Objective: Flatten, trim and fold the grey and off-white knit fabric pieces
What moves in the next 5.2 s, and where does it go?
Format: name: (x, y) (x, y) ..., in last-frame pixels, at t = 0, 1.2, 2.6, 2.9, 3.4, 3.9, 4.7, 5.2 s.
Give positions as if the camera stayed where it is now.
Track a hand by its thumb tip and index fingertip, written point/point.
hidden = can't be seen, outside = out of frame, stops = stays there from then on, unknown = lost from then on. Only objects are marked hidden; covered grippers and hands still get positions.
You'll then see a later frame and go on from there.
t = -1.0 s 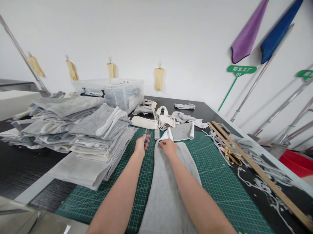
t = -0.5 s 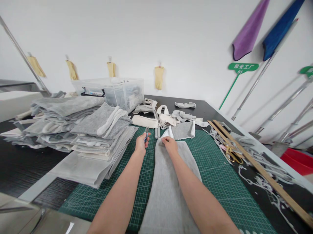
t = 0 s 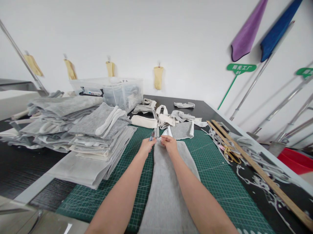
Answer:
blue thread snips: (152, 136) (154, 138) hidden (156, 139) stops
right hand: (162, 140)/(161, 137) (162, 140)/(161, 141) (164, 138)/(162, 138) stops

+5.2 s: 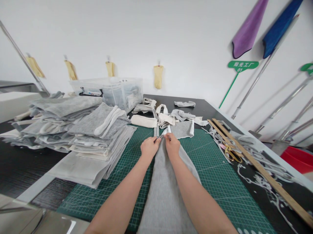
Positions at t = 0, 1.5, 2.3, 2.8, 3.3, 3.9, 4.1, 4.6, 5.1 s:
grey knit fabric piece: (170, 185) (170, 184) (169, 184) (173, 186) (175, 182) (172, 190) (173, 186) (172, 167) (174, 170)
blue thread snips: (156, 139) (153, 137) (160, 135) (198, 139) (203, 142) (210, 147) stops
left hand: (160, 139)/(158, 139) (157, 136)/(155, 138) (162, 142)/(160, 131) (165, 148)/(167, 145) (164, 149)/(167, 146) (162, 151)/(161, 151) (164, 147)/(163, 146) (156, 128)/(150, 120) (156, 222)/(161, 208)
right hand: (166, 136)/(165, 136) (166, 136)/(165, 136) (162, 131)/(162, 136) (197, 134)/(197, 136) unknown

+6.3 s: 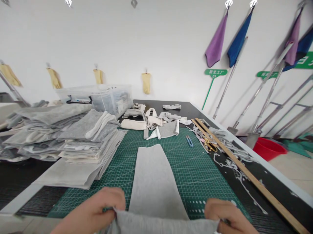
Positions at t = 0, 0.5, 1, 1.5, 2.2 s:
grey knit fabric piece: (155, 192) (151, 168) (151, 166) (157, 168) (161, 176)
left hand: (116, 212)/(117, 221) (125, 146)/(129, 139) (135, 185)/(143, 181) (152, 185)/(158, 174) (140, 168)/(143, 161)

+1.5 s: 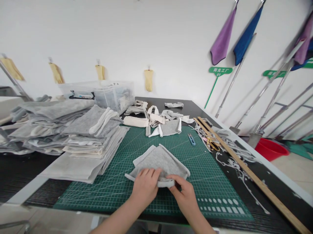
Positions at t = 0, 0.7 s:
grey knit fabric piece: (159, 166) (163, 173)
left hand: (154, 182)/(161, 171) (143, 165)/(145, 158)
right hand: (169, 184)/(166, 178) (185, 173)/(186, 162)

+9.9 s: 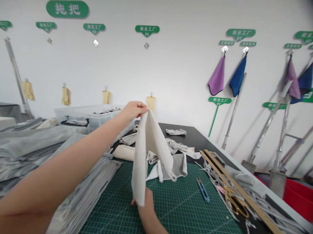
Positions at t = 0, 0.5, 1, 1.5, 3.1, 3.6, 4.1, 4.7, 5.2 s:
off-white knit fabric piece: (151, 143) (125, 180) outside outside (154, 217) (136, 195) (116, 196) outside outside
left hand: (149, 109)/(147, 110) (152, 128)/(152, 127) outside/(193, 189) outside/(134, 221) (122, 187)/(125, 180) (140, 153)/(139, 150) (121, 153)/(120, 148) (164, 171)/(141, 123) unknown
right hand: (137, 188)/(134, 200) (166, 214)/(155, 200) outside unknown

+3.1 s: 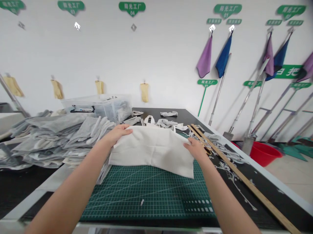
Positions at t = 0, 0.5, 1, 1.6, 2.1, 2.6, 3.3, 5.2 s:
off-white knit fabric piece: (153, 150) (141, 138) (131, 138) (153, 145) (167, 150) (158, 146) (155, 167) (158, 162)
tiny fabric scrap: (142, 202) (146, 197) (177, 196) (235, 193) hidden hidden hidden hidden
left hand: (134, 130)/(134, 130) (141, 113)/(140, 113) (131, 113)/(129, 112) (151, 109)/(140, 93) (143, 124)/(145, 115) (142, 107)/(139, 107) (120, 188)/(130, 178) (143, 137)/(149, 138)
right hand: (185, 144)/(186, 144) outside/(124, 205) (212, 177)/(215, 170) (158, 197)/(170, 155) (197, 131)/(194, 130) (176, 115)/(177, 119) (187, 174)/(179, 169) (171, 138)/(166, 137)

